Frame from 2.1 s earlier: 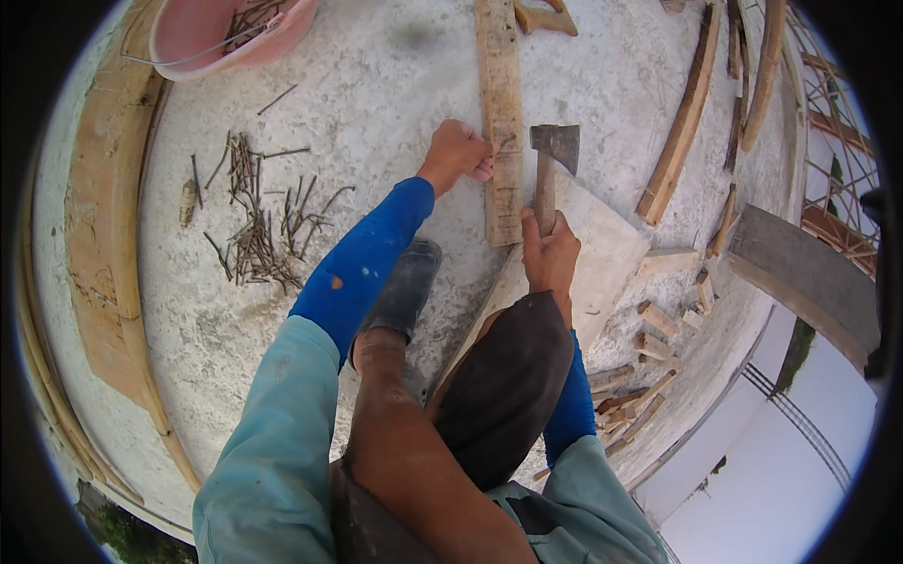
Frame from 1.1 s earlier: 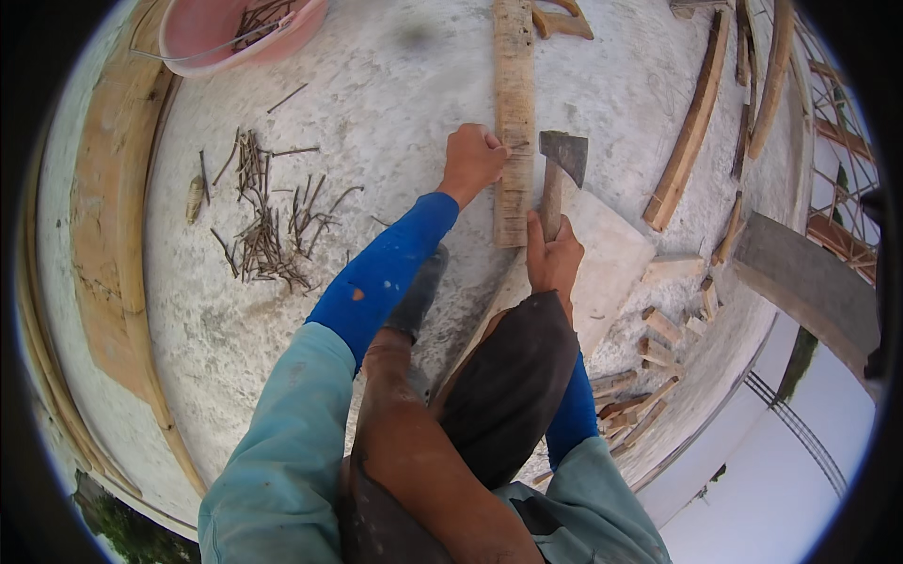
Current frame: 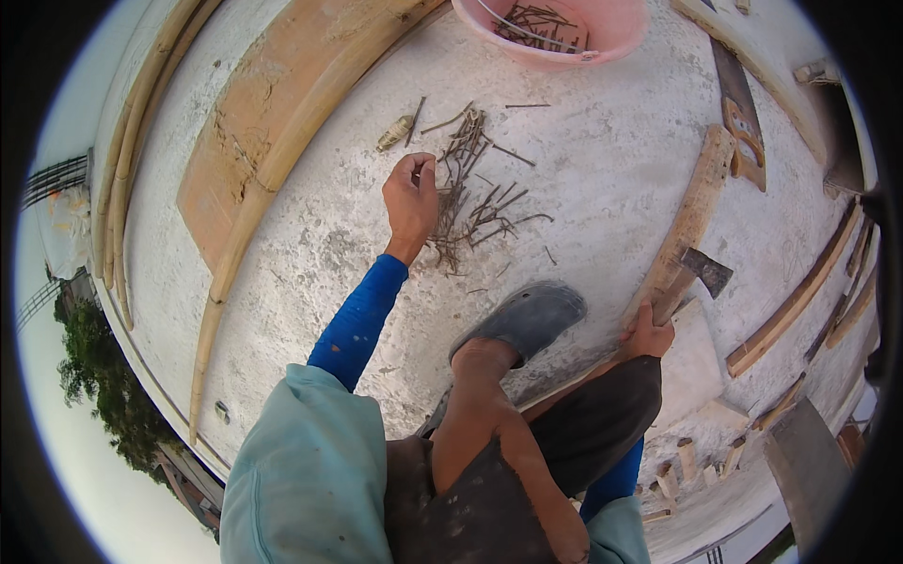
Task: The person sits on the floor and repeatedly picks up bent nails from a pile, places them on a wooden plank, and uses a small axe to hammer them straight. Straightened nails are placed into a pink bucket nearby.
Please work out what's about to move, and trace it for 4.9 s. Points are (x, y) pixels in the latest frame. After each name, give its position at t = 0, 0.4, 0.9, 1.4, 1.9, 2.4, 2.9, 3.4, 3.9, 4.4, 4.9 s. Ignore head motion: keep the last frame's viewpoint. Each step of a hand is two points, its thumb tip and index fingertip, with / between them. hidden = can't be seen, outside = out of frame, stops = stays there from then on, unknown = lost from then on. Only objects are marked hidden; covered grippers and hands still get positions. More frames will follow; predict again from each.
left hand: (430, 165)/(431, 162) (398, 211)/(391, 209) (411, 225)/(408, 221) (419, 232)/(406, 223) (434, 232)/(428, 227) (434, 222)/(432, 210) (435, 221)/(428, 203) (431, 224)/(430, 205) (434, 228)/(426, 224) (430, 215)/(425, 212) (424, 209)/(420, 206)

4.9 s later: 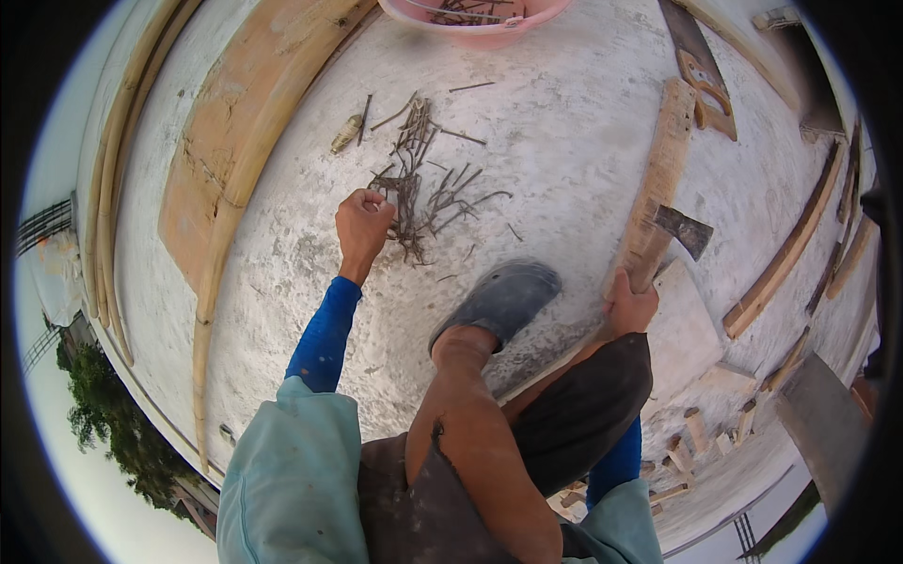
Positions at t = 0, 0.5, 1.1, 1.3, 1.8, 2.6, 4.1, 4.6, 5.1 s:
small axe with wooden handle: (662, 243) (660, 256) (661, 257) (661, 247) (666, 235) (686, 243) (658, 235) (656, 235) (653, 243)
rusty bent nail: (384, 206) (636, 205) (650, 207) (649, 205) (650, 197) (651, 206) hidden hidden hidden
rusty bent nail: hidden hidden hidden hidden hidden hidden hidden (371, 216) (545, 205)
left hand: (385, 204)/(381, 202) (626, 206)/(624, 201) (640, 201)/(627, 196) (643, 198)/(628, 196) (645, 196)/(632, 198) (655, 200)/(640, 202) (375, 234)/(367, 232) (374, 231)/(370, 232) (529, 214)/(531, 211)
right hand: (619, 268)/(619, 277) (619, 274)/(617, 281) (631, 282)/(632, 291) (631, 273)/(633, 286) (641, 264)/(649, 280) (652, 262)/(651, 278) (607, 269)/(644, 273) (605, 269)/(639, 272) (606, 267)/(625, 270)

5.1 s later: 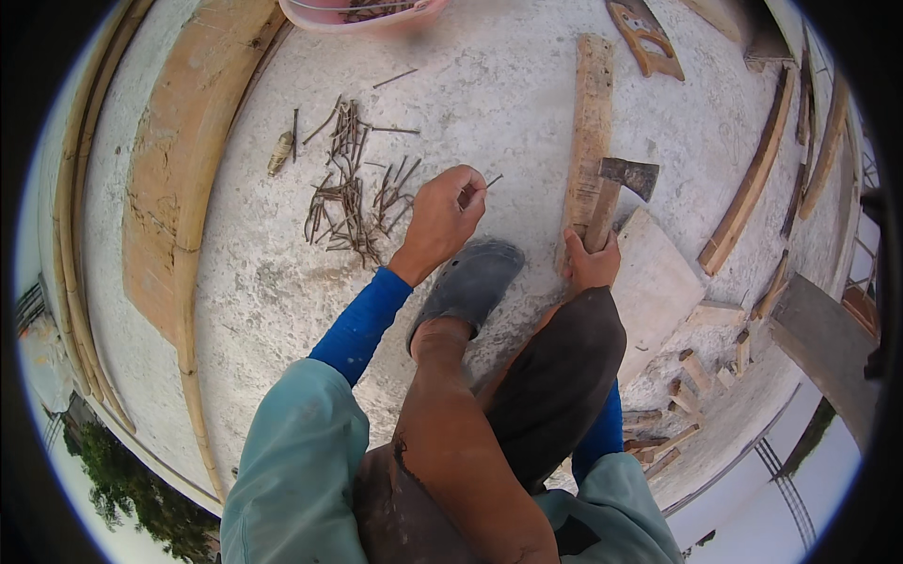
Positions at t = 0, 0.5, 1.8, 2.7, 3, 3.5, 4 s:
small axe with wooden handle: (611, 197) (625, 216) (626, 203) (618, 189) (609, 185) (643, 193) (628, 196)
rusty bent nail: (491, 182) (584, 158) (586, 167) (595, 164) (593, 162) (593, 130) hidden
left hand: (477, 194)/(478, 191) (579, 162)/(567, 157) (581, 167)/(571, 175) (585, 163)/(579, 176) (587, 161)/(580, 172) (582, 129)/(574, 136) (370, 168)/(366, 165)
right hand: (567, 230)/(587, 230) (591, 247)/(603, 245) (595, 232)/(610, 236) (598, 227)/(611, 235) (595, 225)/(609, 232) (607, 224)/(603, 232) (585, 225)/(605, 231)

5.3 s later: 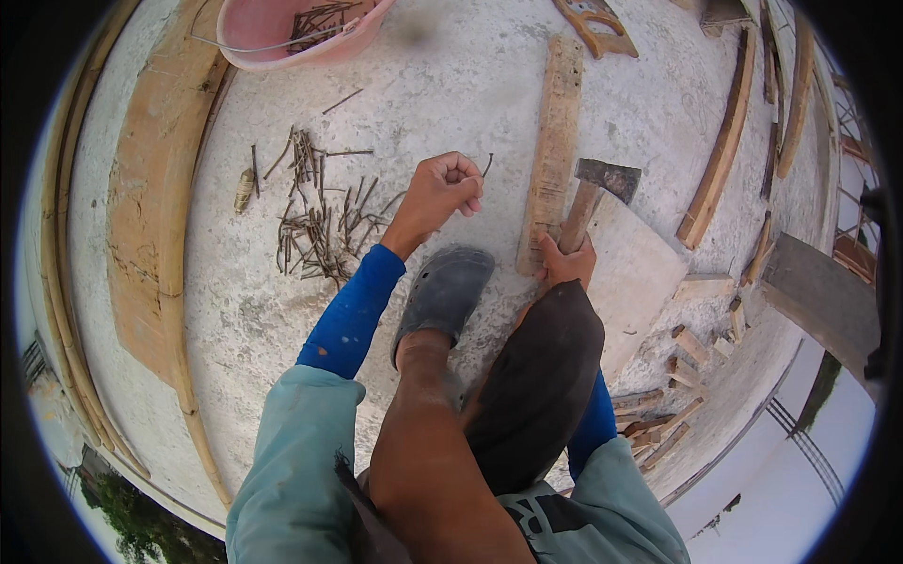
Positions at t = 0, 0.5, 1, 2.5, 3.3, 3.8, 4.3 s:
small axe with wooden handle: (588, 199) (581, 196) (577, 194) (566, 187) (581, 210) (587, 208) (596, 212)
rusty bent nail: (487, 165) (550, 164) (550, 168) (545, 164) (556, 181) (551, 181) (572, 177)
left hand: (477, 178)/(477, 181) (537, 165)/(531, 168) (543, 168)/(533, 172) (541, 167)/(536, 177) (541, 184)/(531, 191) (543, 183)/(533, 190) (560, 183)/(548, 184)
right hand: (542, 232)/(559, 230) (562, 236)/(574, 236) (559, 228)/(573, 228) (561, 226)/(579, 233) (565, 250)/(576, 254) (568, 246)/(580, 253) (572, 248)/(576, 261)

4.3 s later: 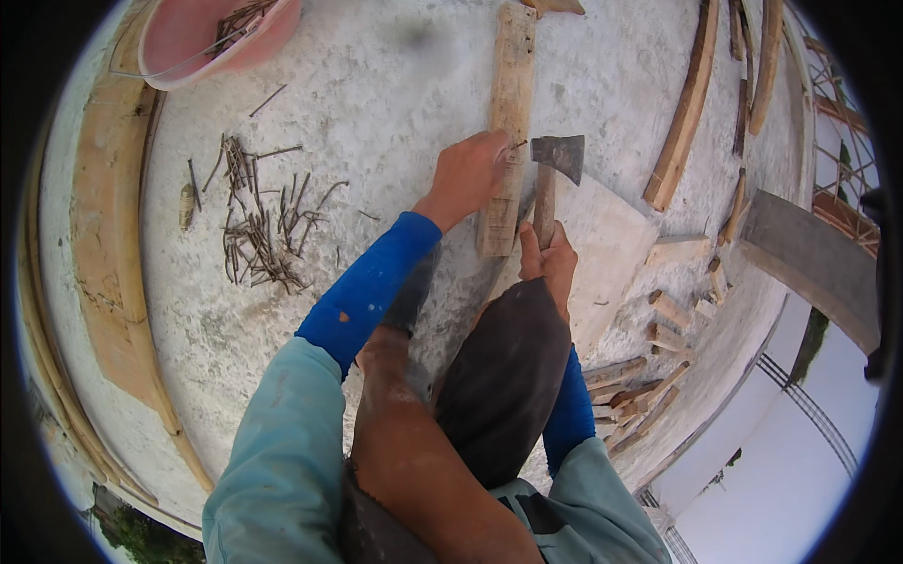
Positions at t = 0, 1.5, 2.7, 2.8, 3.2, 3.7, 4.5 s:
small axe with wooden handle: (547, 180) (537, 169) (527, 161) (541, 165) (561, 166) (565, 166) (563, 158)
left hand: (504, 153)/(492, 156) (500, 146)/(487, 153) (502, 148)/(491, 156) (502, 149)/(491, 154) (465, 99)/(453, 105) (506, 158)/(508, 139) (209, 159)/(204, 161)
right hand: (524, 221)/(532, 235) (522, 208)/(535, 217) (517, 207)/(533, 216) (519, 204)/(535, 210) (527, 199)/(541, 206) (512, 198)/(534, 202) (515, 195)/(533, 197)

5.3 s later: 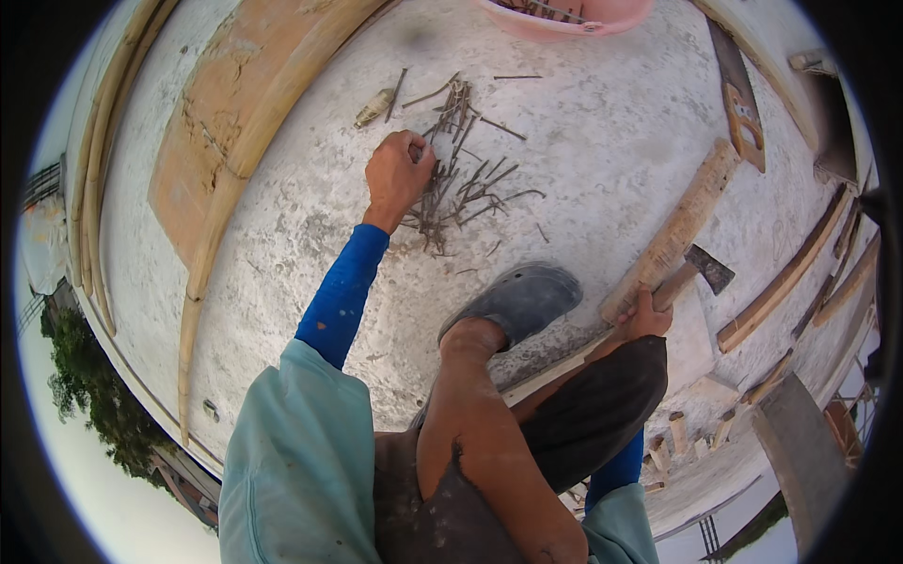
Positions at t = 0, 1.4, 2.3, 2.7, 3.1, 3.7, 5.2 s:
small axe with wooden handle: (690, 275) (684, 274) (680, 291) (679, 274) (686, 283) (676, 265) (677, 264)
long rusty nail: hidden (543, 90) (672, 244) (668, 244) (675, 241) hidden hidden
left hand: (425, 150)/(419, 148) (517, 99)/(512, 106) (656, 252)/(654, 250) (655, 249)/(650, 246) (659, 244)/(657, 240) (510, 108)/(505, 101) (417, 125)/(412, 124)
right hand: (644, 283)/(649, 289) (639, 283)/(648, 291) (655, 302)/(651, 313) (657, 299)/(663, 305) (662, 297)/(656, 305) (652, 282)/(650, 283) (651, 282)/(648, 285)

